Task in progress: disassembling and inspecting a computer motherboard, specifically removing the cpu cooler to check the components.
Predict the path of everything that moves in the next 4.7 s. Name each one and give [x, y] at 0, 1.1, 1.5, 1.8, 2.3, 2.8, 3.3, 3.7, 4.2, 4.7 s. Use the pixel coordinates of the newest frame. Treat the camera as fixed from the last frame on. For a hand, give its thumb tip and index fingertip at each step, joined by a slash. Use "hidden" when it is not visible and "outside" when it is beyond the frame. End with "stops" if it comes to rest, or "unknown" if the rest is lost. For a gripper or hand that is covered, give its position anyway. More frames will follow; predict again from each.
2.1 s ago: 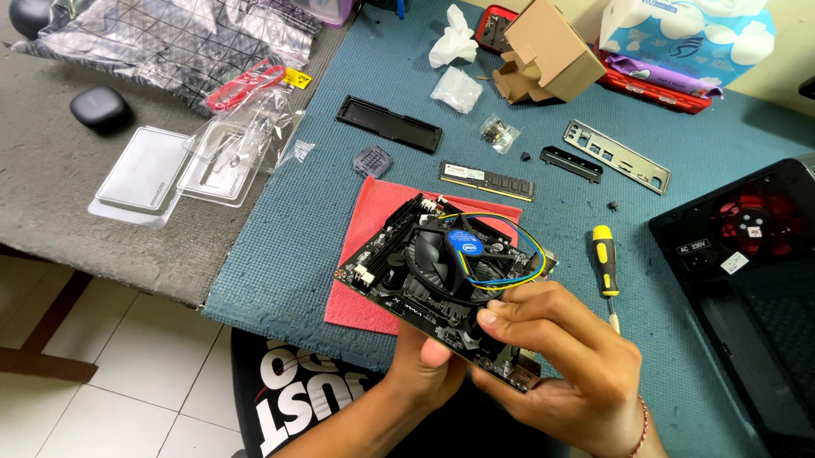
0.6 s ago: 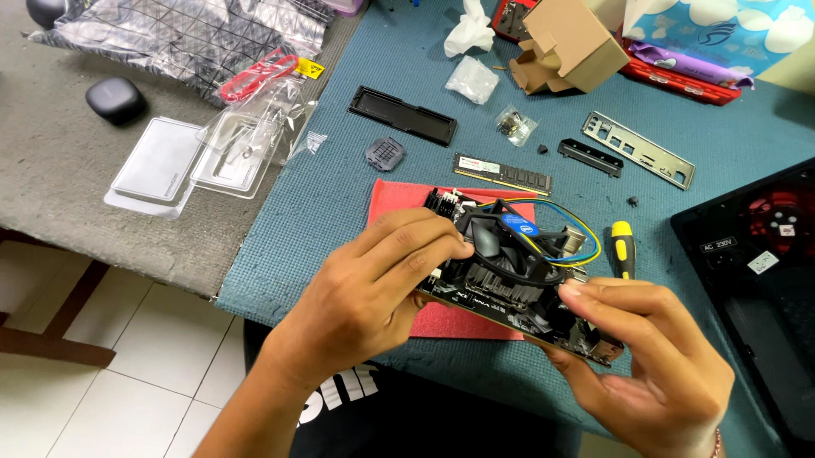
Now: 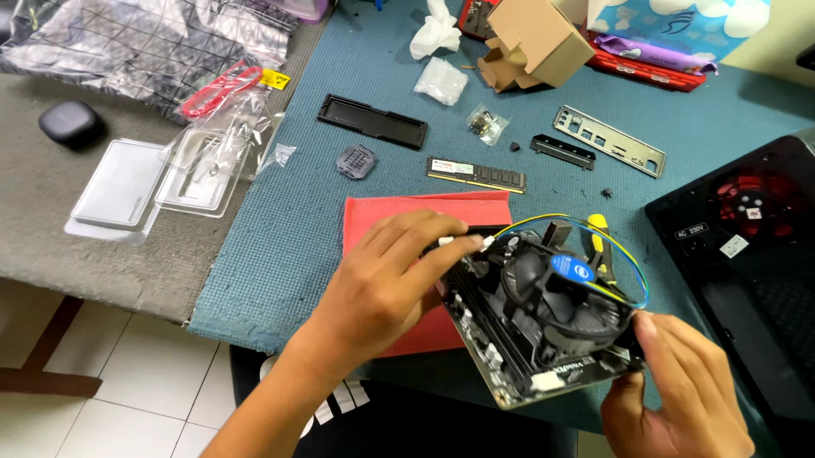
black motherboard with CPU cooler: [541, 312] [577, 319] [571, 316] [578, 287] [531, 158] [521, 152] [524, 157] [532, 159] [567, 158] [572, 157]
left hand: [458, 272]/[474, 238] [487, 263]/[551, 265] [500, 264]/[546, 261] [485, 239]/[523, 212] [453, 191]/[470, 162] [462, 187]/[467, 159] [464, 185]/[459, 178] [465, 192]/[458, 125] [587, 164]/[596, 112] [585, 155]/[580, 106]
right hand: [650, 353]/[641, 318] [633, 355]/[679, 339] [645, 351]/[677, 334] [671, 314]/[683, 276] [596, 174]/[630, 119] [591, 168]/[593, 153] [711, 120]/[605, 108] [679, 95]/[589, 109] [618, 153]/[600, 103] [607, 157]/[590, 108]

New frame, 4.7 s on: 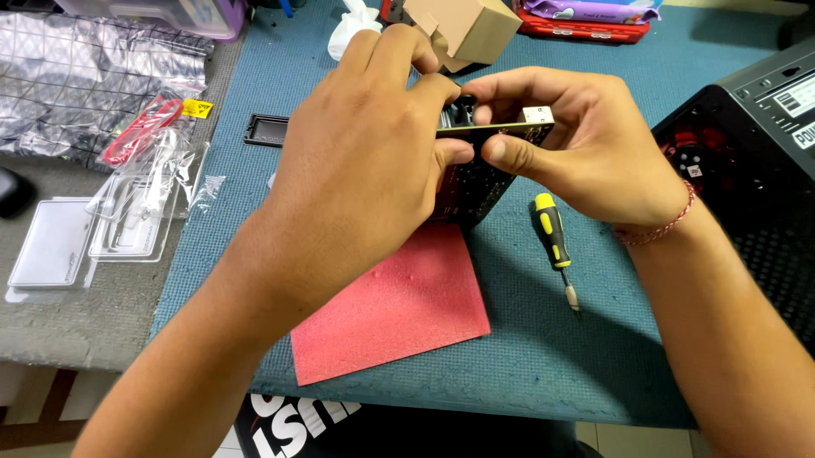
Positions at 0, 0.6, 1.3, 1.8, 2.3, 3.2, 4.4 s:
black motherboard with CPU cooler: [456, 155] [454, 164] [461, 173] [425, 206] [425, 306] [420, 305] [412, 303]
left hand: [468, 151]/[449, 101] [466, 153]/[454, 107] [456, 152]/[456, 115] [322, 305]/[208, 204] [449, 396]/[453, 329] [448, 393]/[461, 344] [450, 388]/[466, 352]
right hand: [484, 152]/[470, 98] [490, 140]/[467, 105] [491, 151]/[478, 112] [510, 230]/[502, 159] [493, 383]/[500, 347] [453, 362]/[484, 339] [467, 357]/[485, 321]

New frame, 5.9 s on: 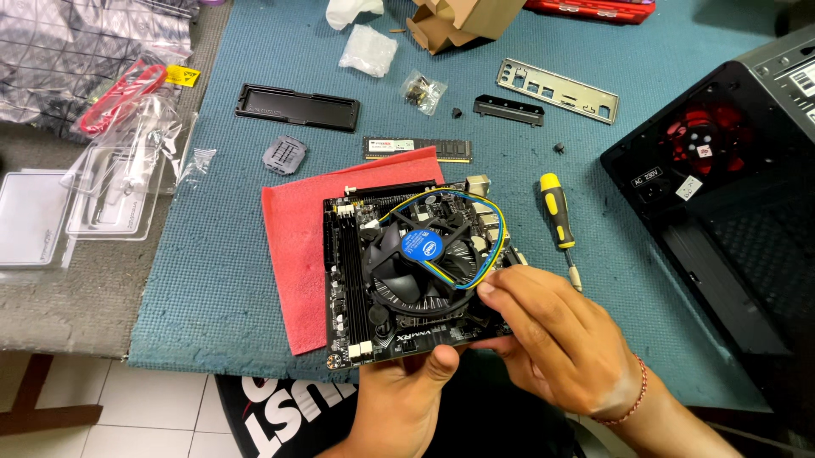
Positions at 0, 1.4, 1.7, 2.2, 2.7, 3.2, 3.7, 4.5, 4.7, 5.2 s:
black motherboard with CPU cooler: [418, 270] [477, 145] [483, 147] [490, 158] [489, 167] [486, 142] [486, 132] [400, 127] [361, 132] [291, 159]
left hand: [449, 349]/[424, 281] [475, 163]/[499, 117] [503, 154]/[508, 94] [488, 152]/[513, 99] [472, 150]/[508, 88] [472, 116]/[519, 59] [457, 118]/[517, 41] [342, 104]/[374, 101] [305, 130]/[332, 114] [240, 112]/[272, 82]
right hand: [496, 337]/[490, 293] [521, 156]/[493, 91] [520, 161]/[489, 97] [519, 180]/[490, 107] [522, 192]/[495, 111] [511, 156]/[505, 98] [509, 141]/[503, 78] [430, 144]/[437, 100] [393, 149]/[401, 102] [356, 191]/[354, 123]

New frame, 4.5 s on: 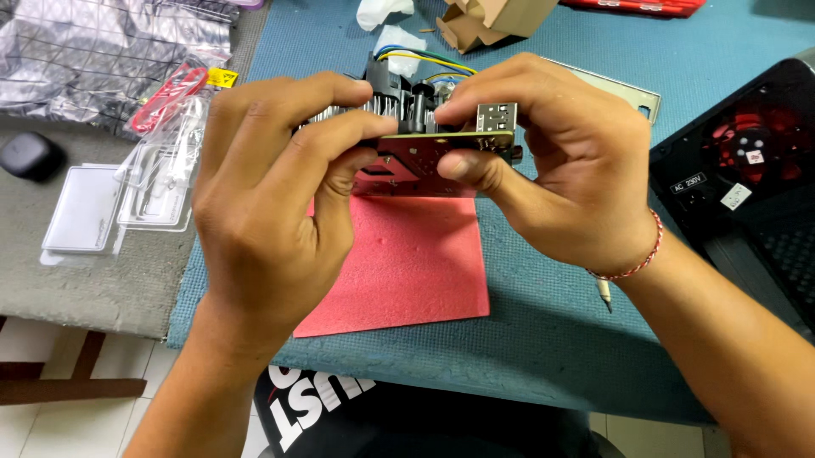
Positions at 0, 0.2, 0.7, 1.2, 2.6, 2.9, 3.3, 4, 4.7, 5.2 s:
black motherboard with CPU cooler: [407, 140] [369, 145] [300, 173] [320, 193] [339, 203] [328, 210] [338, 203] [338, 194] [352, 192] [356, 179]
left hand: [349, 120]/[382, 115] [312, 147]/[341, 129] [248, 133]/[282, 101] [354, 125]/[329, 137] [327, 153]/[365, 148] [250, 128]/[365, 158] [260, 128]/[324, 143] [299, 139]/[373, 164] [296, 151]/[374, 166] [337, 162]/[380, 127]
right hand: [439, 156]/[448, 112] [401, 161]/[410, 114] [362, 203]/[363, 136] [377, 211]/[378, 149] [397, 211]/[393, 152] [396, 212]/[395, 154] [403, 211]/[403, 149] [402, 199]/[410, 140] [399, 190]/[415, 137] [403, 186]/[413, 115]

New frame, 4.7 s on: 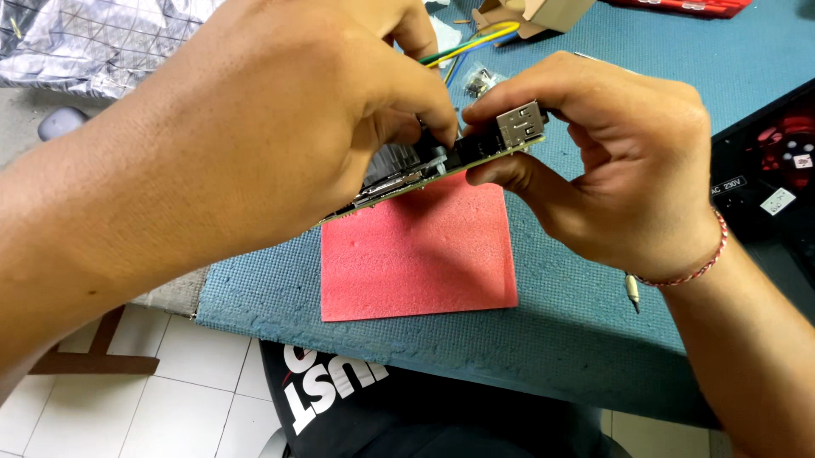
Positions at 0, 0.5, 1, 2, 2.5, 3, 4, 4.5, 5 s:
black motherboard with CPU cooler: [414, 168] [418, 155] [428, 147] [492, 132] [518, 141] [529, 145] [494, 183] [473, 183] [476, 172]
left hand: [362, 124]/[437, 144] [402, 137]/[447, 104] [445, 184]/[445, 88] [500, 143]/[500, 70] [503, 119]/[525, 67] [521, 122]/[528, 80] [534, 201]/[534, 191] [517, 220]/[526, 213] [565, 216]/[529, 203]
right hand: [462, 168]/[480, 116] [467, 164]/[482, 92] [500, 181]/[456, 86] [557, 165]/[527, 85] [548, 176]/[540, 90] [556, 180]/[550, 93] [545, 140]/[538, 105] [552, 151]/[467, 130] [563, 140]/[391, 109]

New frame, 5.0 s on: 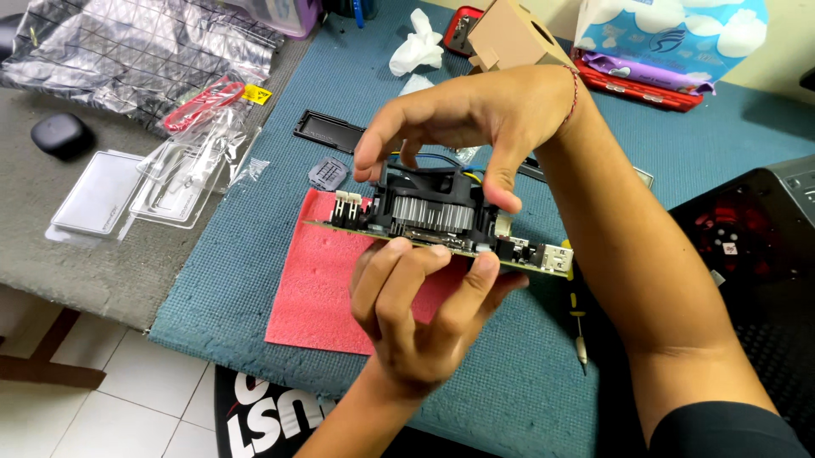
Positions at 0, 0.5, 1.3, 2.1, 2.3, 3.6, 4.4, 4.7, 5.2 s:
black motherboard with CPU cooler: [436, 226] [412, 244] [405, 235] [397, 229] [398, 232] [377, 225] [370, 242] [371, 246] [399, 229]
left hand: [513, 275]/[479, 260] [509, 318]/[420, 276] [472, 306]/[337, 224] [466, 300]/[336, 219] [467, 298]/[336, 222] [450, 301]/[329, 213] [456, 300]/[329, 214] [455, 284]/[323, 216] [462, 295]/[326, 209]
right hand: [511, 209]/[368, 162] [486, 238]/[356, 175] [478, 248]/[333, 156] [447, 248]/[326, 155] [448, 247]/[324, 158] [443, 118]/[362, 6] [378, 244]/[271, 127] [342, 248]/[251, 146] [438, 137]/[326, 75]

